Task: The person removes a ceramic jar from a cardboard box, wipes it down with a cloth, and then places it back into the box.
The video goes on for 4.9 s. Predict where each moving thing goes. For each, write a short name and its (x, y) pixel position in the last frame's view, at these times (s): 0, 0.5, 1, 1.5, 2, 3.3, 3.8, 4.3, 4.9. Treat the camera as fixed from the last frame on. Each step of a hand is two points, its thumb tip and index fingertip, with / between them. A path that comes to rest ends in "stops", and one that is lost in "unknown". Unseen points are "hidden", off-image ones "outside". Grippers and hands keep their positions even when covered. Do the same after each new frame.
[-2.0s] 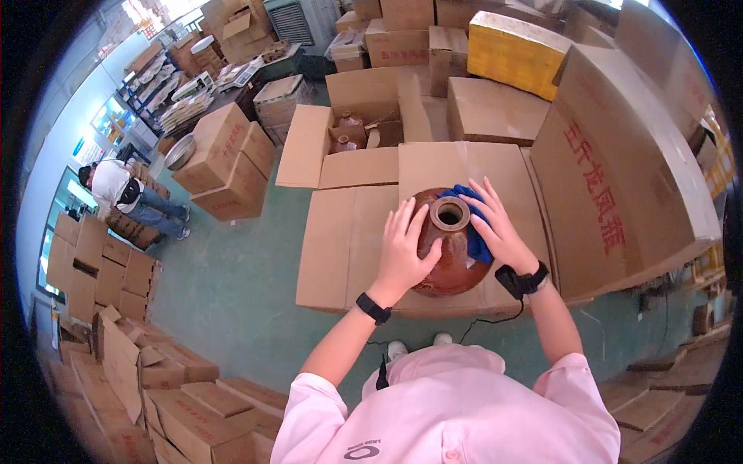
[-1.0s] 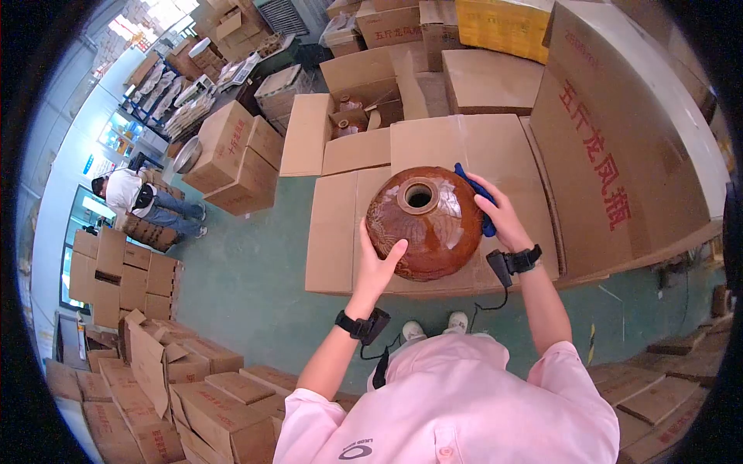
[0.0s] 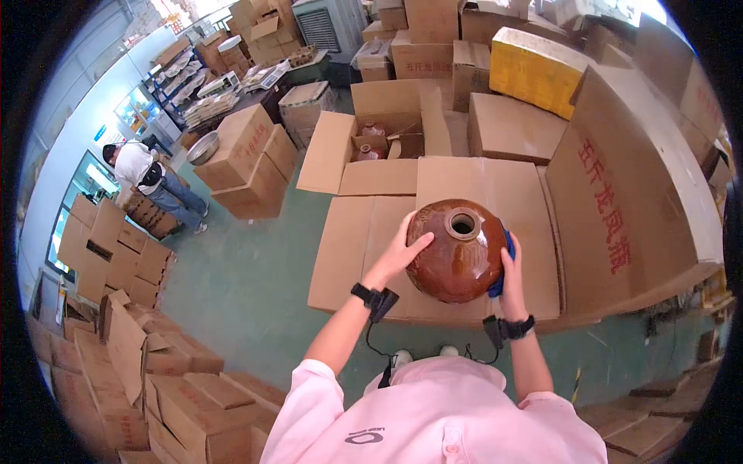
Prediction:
blue cloth: (505, 261) (482, 238) (478, 239) (505, 264) (502, 229) (484, 297) (478, 240) (493, 230) (498, 270)
left hand: (432, 234)/(417, 212) (458, 258)/(433, 214) (459, 259)/(435, 215) (457, 258)/(437, 214) (453, 262)/(407, 220) (437, 237)/(438, 198) (445, 258)/(430, 206) (452, 268)/(434, 205) (450, 268)/(435, 207)
right hand: (505, 249)/(508, 234) (480, 230)/(480, 201) (459, 247)/(479, 203) (504, 230)/(485, 226) (496, 226)/(491, 205) (495, 267)/(478, 262) (463, 249)/(464, 210) (487, 216)/(477, 200) (496, 233)/(478, 231)

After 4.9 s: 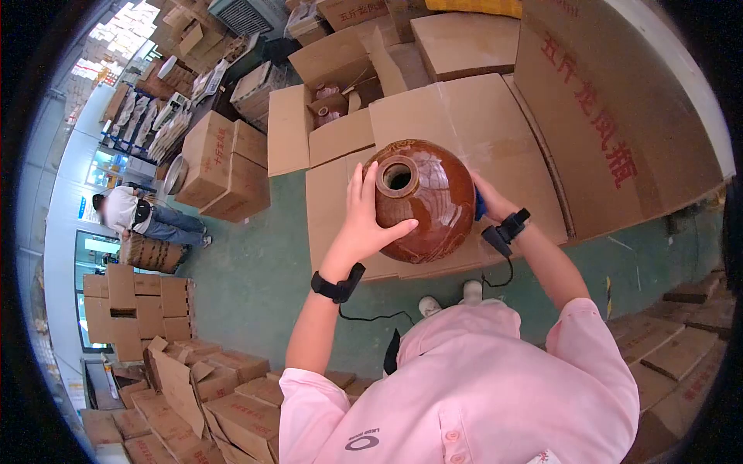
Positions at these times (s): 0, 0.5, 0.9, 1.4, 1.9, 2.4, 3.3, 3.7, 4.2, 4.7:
brown glazed ceramic jar: (419, 201) (419, 200) (419, 201) (412, 204) (403, 216) (396, 210) (407, 205) (418, 196) (414, 202) (417, 205)
blue cloth: (478, 205) (475, 220) (474, 223) (470, 160) (382, 197) (400, 190) (440, 153) (446, 154) (452, 156) (464, 165)
left hand: (412, 226)/(373, 163) (410, 223)/(371, 163) (410, 223)/(373, 163) (412, 223)/(371, 164) (408, 224)/(371, 168) (416, 224)/(370, 165) (414, 226)/(371, 165) (408, 221)/(339, 191) (405, 223)/(355, 206) (399, 223)/(356, 195)
right hand: (463, 166)/(445, 167) (463, 183)/(443, 185) (468, 185)/(448, 187) (476, 141)/(459, 126) (389, 213)/(363, 182) (421, 215)/(395, 188) (433, 146)/(413, 141) (450, 178)/(433, 184) (446, 149)/(429, 141) (457, 161)/(443, 149)

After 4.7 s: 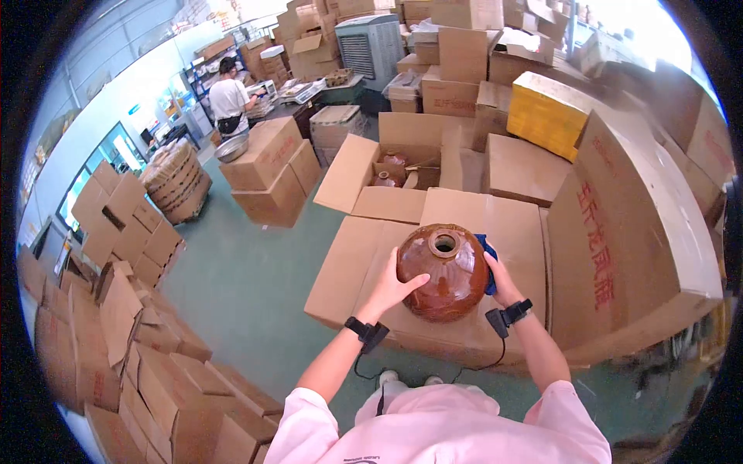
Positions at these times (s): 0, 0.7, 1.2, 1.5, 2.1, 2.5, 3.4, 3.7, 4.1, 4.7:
blue cloth: (488, 259) (481, 297) (478, 303) (481, 277) (468, 258) (489, 287) (439, 244) (438, 245) (440, 249) (475, 278)
left hand: (427, 276)/(402, 244) (421, 252)/(427, 227) (423, 248)/(428, 225) (421, 248)/(417, 223) (431, 266)/(432, 231) stops
right hand: (484, 253)/(477, 242) (477, 287)/(494, 279) (478, 297)/(491, 289) (486, 271)/(491, 255) (464, 254)/(466, 232) (491, 258)/(475, 255) (433, 256)/(430, 227) (433, 263)/(427, 231) (443, 269)/(426, 242) (469, 297)/(470, 275)

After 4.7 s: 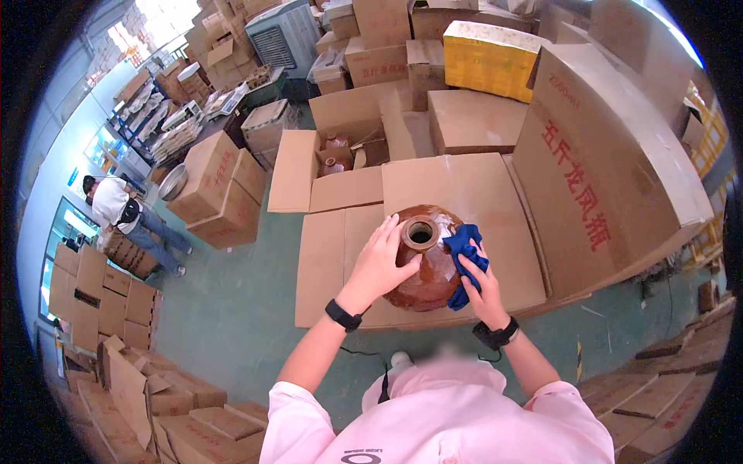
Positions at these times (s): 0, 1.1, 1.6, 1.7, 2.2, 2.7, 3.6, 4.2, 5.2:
brown glazed ceramic jar: (426, 258) (444, 264) (455, 259) (446, 261) (420, 261) (417, 254) (418, 248) (413, 233) (420, 248)
blue cloth: (464, 258) (479, 300) (505, 261) (501, 257) (463, 217) (461, 211) (413, 228) (463, 222) (474, 242)
left hand: (417, 258)/(401, 219) (452, 236)/(430, 222) (411, 239)/(401, 238) (393, 244)/(387, 246) (358, 262)/(357, 264) (400, 263)/(385, 230) (390, 239)/(381, 213) (392, 201)/(373, 191) (408, 253)/(382, 217)
right hand: (463, 278)/(459, 256) (492, 283)/(484, 272) (509, 249)/(507, 239) (504, 246)/(502, 236) (461, 226)/(459, 214) (462, 216)/(461, 205) (406, 264)/(398, 245) (441, 241)/(447, 220) (471, 220)/(472, 215)

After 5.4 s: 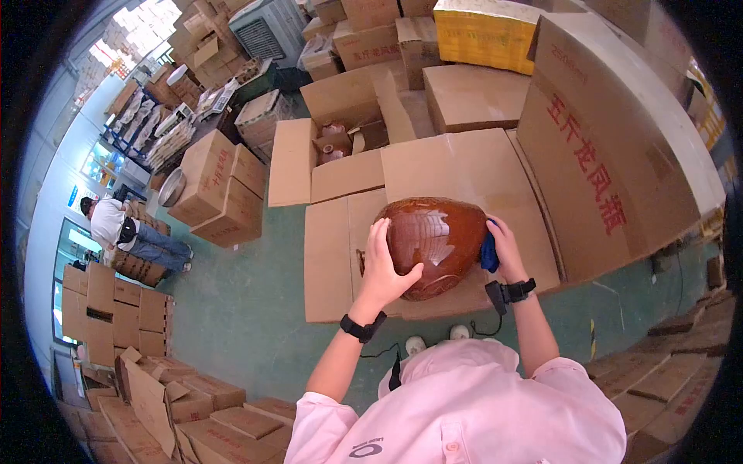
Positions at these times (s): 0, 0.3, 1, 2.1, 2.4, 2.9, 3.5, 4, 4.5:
blue cloth: (489, 249) (502, 262) (494, 283) (492, 287) (502, 272) (494, 275) (505, 256) (499, 281) (492, 275)
left hand: (422, 264)/(387, 219) (435, 273)/(406, 217) (434, 276)/(407, 223) (435, 278)/(406, 225) unknown
right hand: (489, 221)/(482, 216) (508, 239)/(496, 233) (493, 252)/(482, 248) (495, 259)/(483, 253) (508, 251)/(495, 241) (492, 245)/(480, 238) (514, 235)/(500, 226) (498, 256)/(484, 253) (488, 242)/(476, 239)

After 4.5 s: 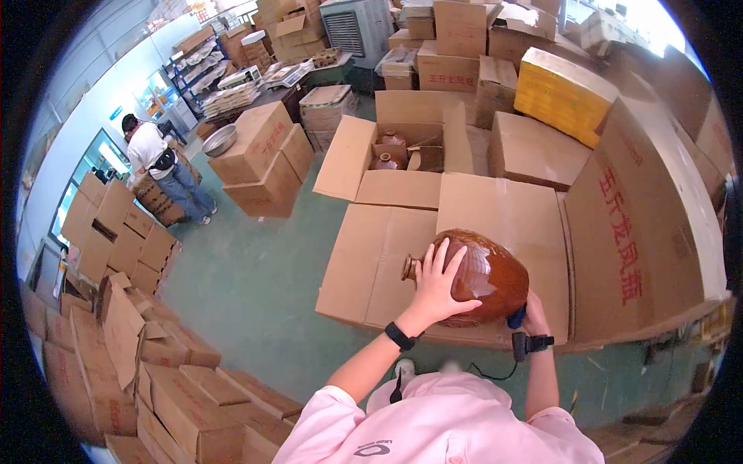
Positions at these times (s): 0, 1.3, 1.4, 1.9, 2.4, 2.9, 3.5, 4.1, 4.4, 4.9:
blue cloth: (515, 317) (516, 322) (522, 320) (535, 277) (519, 268) (516, 284) (512, 299) (539, 275) (508, 263) (521, 278)
left hand: (475, 302)/(464, 248) (476, 297)/(463, 241) (476, 297)/(463, 241) (479, 291)/(463, 236) (479, 296)/(466, 241) (472, 293)/(465, 239) (471, 259)/(459, 215) (480, 265)/(461, 218) (475, 281)/(450, 230) (424, 269)/(414, 271)
right hand: (521, 286)/(510, 280) (521, 295)/(511, 289) (531, 299)/(521, 289) (536, 274)/(542, 255) (513, 266)/(511, 249) (523, 262)/(502, 265) (522, 279)/(509, 276) (539, 277)/(553, 257) (495, 283)/(503, 255) (511, 295)/(518, 273)

